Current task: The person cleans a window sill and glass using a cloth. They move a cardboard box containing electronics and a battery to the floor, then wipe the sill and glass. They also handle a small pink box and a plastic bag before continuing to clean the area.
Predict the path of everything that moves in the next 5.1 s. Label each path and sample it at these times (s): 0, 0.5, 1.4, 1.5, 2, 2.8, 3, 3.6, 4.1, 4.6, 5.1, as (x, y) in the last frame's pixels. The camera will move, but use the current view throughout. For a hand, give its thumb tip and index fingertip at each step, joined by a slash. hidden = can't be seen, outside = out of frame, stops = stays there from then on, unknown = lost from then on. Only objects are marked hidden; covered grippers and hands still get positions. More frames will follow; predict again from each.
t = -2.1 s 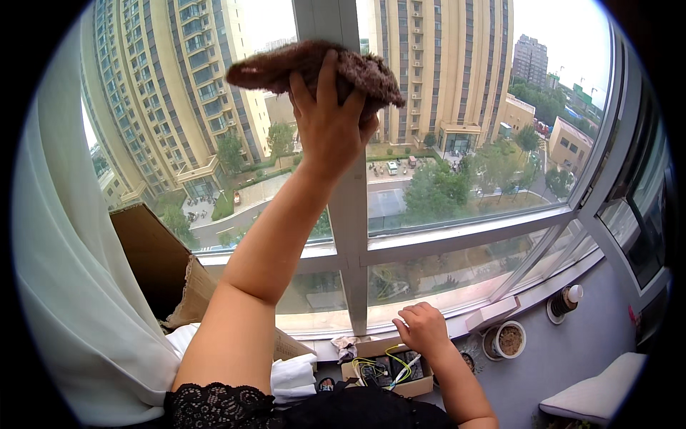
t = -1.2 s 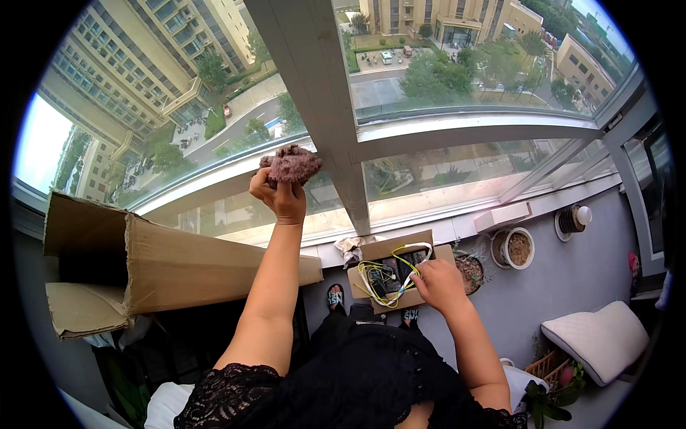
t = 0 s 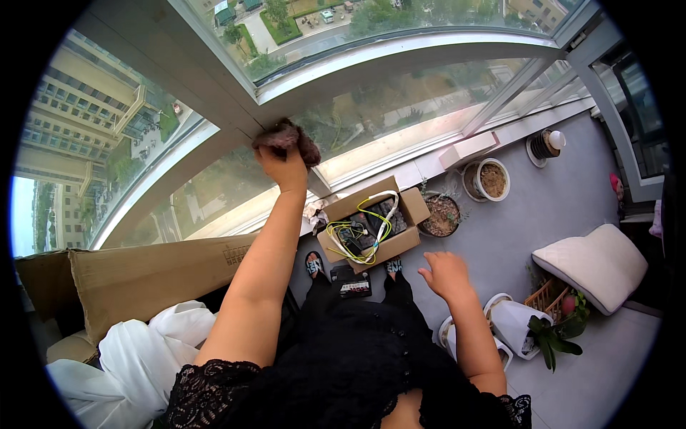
fuzzy pinkish-brown cloth: (287, 143) (282, 165) (239, 146) (259, 159) (242, 159) (232, 183) (289, 192) (270, 182) (280, 195) (275, 197) (281, 195)
long beige rag: (314, 217) (314, 217) (314, 217) (314, 217) (314, 217) (314, 217) (314, 217) (314, 217) (308, 215) (325, 188) (410, 180)
left hand: (289, 139)/(274, 139) (277, 154)/(266, 159) (232, 144)/(224, 145) (252, 153)/(242, 150) (240, 157)/(229, 157) (234, 185)/(229, 183) (288, 194)/(286, 191) (287, 172)/(283, 176) (280, 196)/(277, 194) (274, 196)/(270, 195) (279, 194)/(275, 191)
right hand: (422, 271)/(428, 257) (432, 281)/(441, 266) (413, 256)/(416, 236) (409, 258)/(411, 239) (412, 276)/(414, 261) (346, 236)/(341, 224) (339, 222)/(333, 212) (323, 186)/(321, 179) (315, 217)/(313, 209) (336, 185)/(331, 176) (441, 189)/(440, 170)

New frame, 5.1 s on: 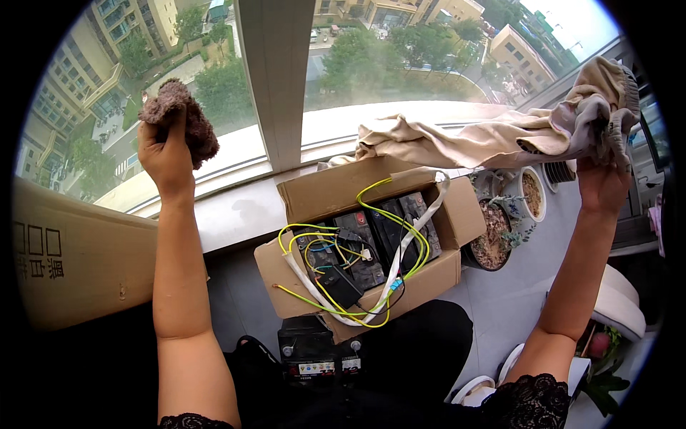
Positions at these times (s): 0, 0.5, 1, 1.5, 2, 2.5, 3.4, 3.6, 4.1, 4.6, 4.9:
fuzzy pinkish-brown cloth: (182, 118) (194, 114) (200, 117) (252, 180) (274, 251) (201, 377) (236, 228) (218, 206) (221, 204) (271, 172) (202, 210)
long beige rag: (525, 131) (495, 169) (384, 164) (405, 121) (287, 141) (216, 282) (226, 330) stops
open cardboard box with batteries and cables: (367, 247) (367, 247) (367, 247) (367, 247) (367, 247) (367, 247) (364, 245) (371, 257) (374, 264) stops
left hand: (176, 110)/(170, 104) (194, 105)/(188, 102) (203, 110)/(196, 102) (252, 164)/(257, 126) (291, 253)/(306, 189) (211, 372)/(201, 335) (235, 216)/(222, 203) (223, 206)/(206, 193) (246, 207)/(231, 194) (267, 192)/(268, 180) (232, 212)/(221, 203)
right hand: (622, 142)/(606, 108) (566, 128)/(560, 116) (375, 184)/(381, 142) (430, 125)/(418, 97) (312, 162)/(298, 143) (219, 303)/(224, 290) (330, 196)/(335, 165) (359, 257)/(362, 233) (350, 243)/(351, 202) (352, 243)/(354, 203) unknown

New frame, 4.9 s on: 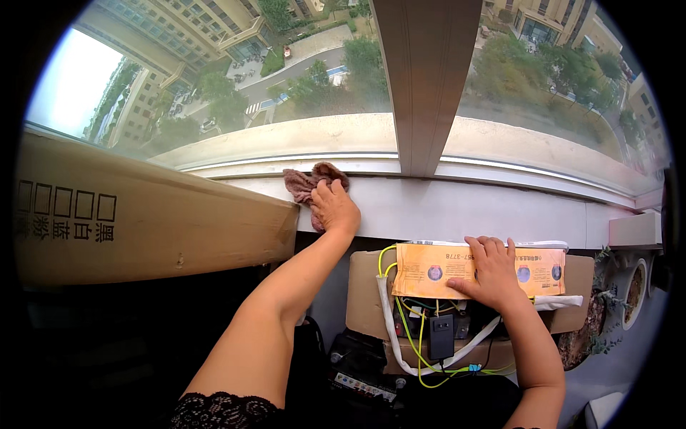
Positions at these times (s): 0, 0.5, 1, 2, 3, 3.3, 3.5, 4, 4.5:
fuzzy pinkish-brown cloth: (315, 186) (240, 169) (282, 178) (390, 204) (242, 195) (309, 185) (399, 195) (440, 213) (329, 220)
left hand: (347, 197)/(338, 184) (241, 174)/(235, 175) (221, 181)/(217, 184) (368, 186)/(368, 189) (282, 189)/(273, 187) (350, 201)/(349, 188) (403, 221)/(418, 209) (429, 224)/(428, 204) (319, 227)/(318, 216)

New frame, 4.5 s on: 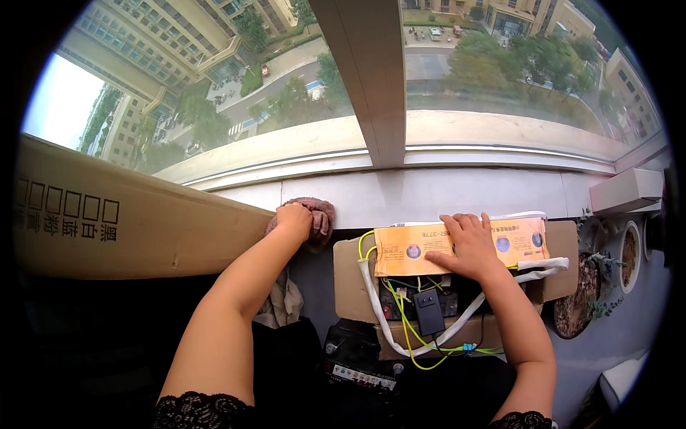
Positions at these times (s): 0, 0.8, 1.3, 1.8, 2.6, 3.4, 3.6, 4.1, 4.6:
fuzzy pinkish-brown cloth: (312, 220) (491, 171) (411, 168) (552, 169) (470, 179) (481, 181) stops
open cardboard box with batteries and cables: (448, 287) (449, 285) (450, 282) (455, 280) (449, 283) (456, 277) (459, 276) (458, 280) (457, 273)
left hand: (303, 227)/(301, 217) (454, 244)/(435, 191) (454, 249)/(443, 220) (451, 251)/(440, 228) (451, 245)/(445, 213) (424, 232)/(415, 224) (423, 230)/(414, 223) (428, 231)/(417, 224) (394, 265)/(400, 239)
right hand: (431, 256)/(448, 216) (500, 176)/(507, 161) (411, 177)/(411, 160) (558, 179)/(556, 160) (474, 181)/(476, 150) (516, 341)/(525, 339) (491, 348)/(497, 357) (427, 372)/(444, 365) (391, 375)/(409, 348)

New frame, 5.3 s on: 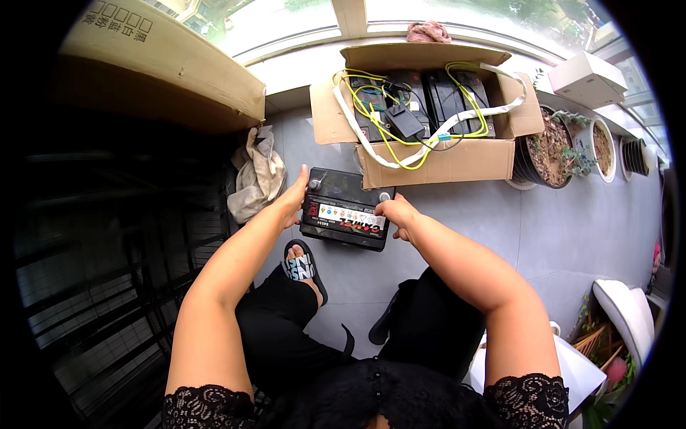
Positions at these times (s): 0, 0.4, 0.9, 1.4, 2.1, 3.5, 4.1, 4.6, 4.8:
black car battery with white label: (346, 210) (348, 209) (365, 224) (419, 251) (486, 292) (478, 326) (468, 332) (468, 332) (463, 325)
left hand: (306, 165)/(312, 182) (310, 161)/(325, 183) (332, 178)/(339, 200) (410, 206)/(400, 225) (506, 240)/(472, 244) (503, 282)/(474, 283) (488, 304)/(467, 290) (467, 317)/(465, 302) (454, 310)/(456, 291)
right hand: (373, 212)/(387, 202) (372, 212)/(382, 197) (385, 227)/(387, 224) (442, 256)/(436, 261) (489, 318)/(483, 315) (486, 351)/(474, 336) (456, 349)/(458, 343) (455, 347)/(461, 343) (451, 343)/(455, 340)

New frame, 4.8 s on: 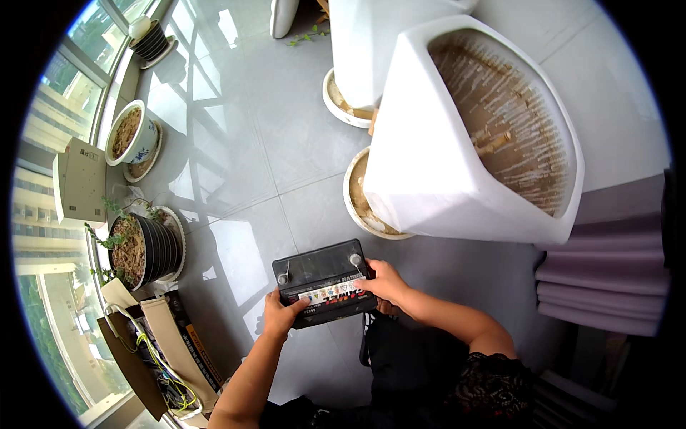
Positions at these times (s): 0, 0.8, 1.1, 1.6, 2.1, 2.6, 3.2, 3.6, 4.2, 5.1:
black car battery with white label: (324, 283) (320, 282) (314, 276) (325, 283) (398, 292) (449, 280) (444, 269) (450, 267) (450, 267) hidden
left hand: (307, 301)/(294, 292) (304, 298)/(290, 289) (295, 292)/(290, 284) (302, 299)/(296, 291) (381, 309)/(371, 301) (434, 301)/(426, 295) (427, 291)/(424, 285) (427, 299)/(414, 278) (195, 323)/(186, 305) (200, 423)/(197, 423)
right hand: (355, 282)/(355, 268) (344, 291)/(355, 262) (337, 288)/(350, 270) (346, 288)/(362, 278) (434, 280)/(424, 288) (485, 268)/(473, 276) (481, 251)/(469, 261) (495, 252)/(483, 252) (389, 285)/(390, 272) (173, 306)/(177, 300)

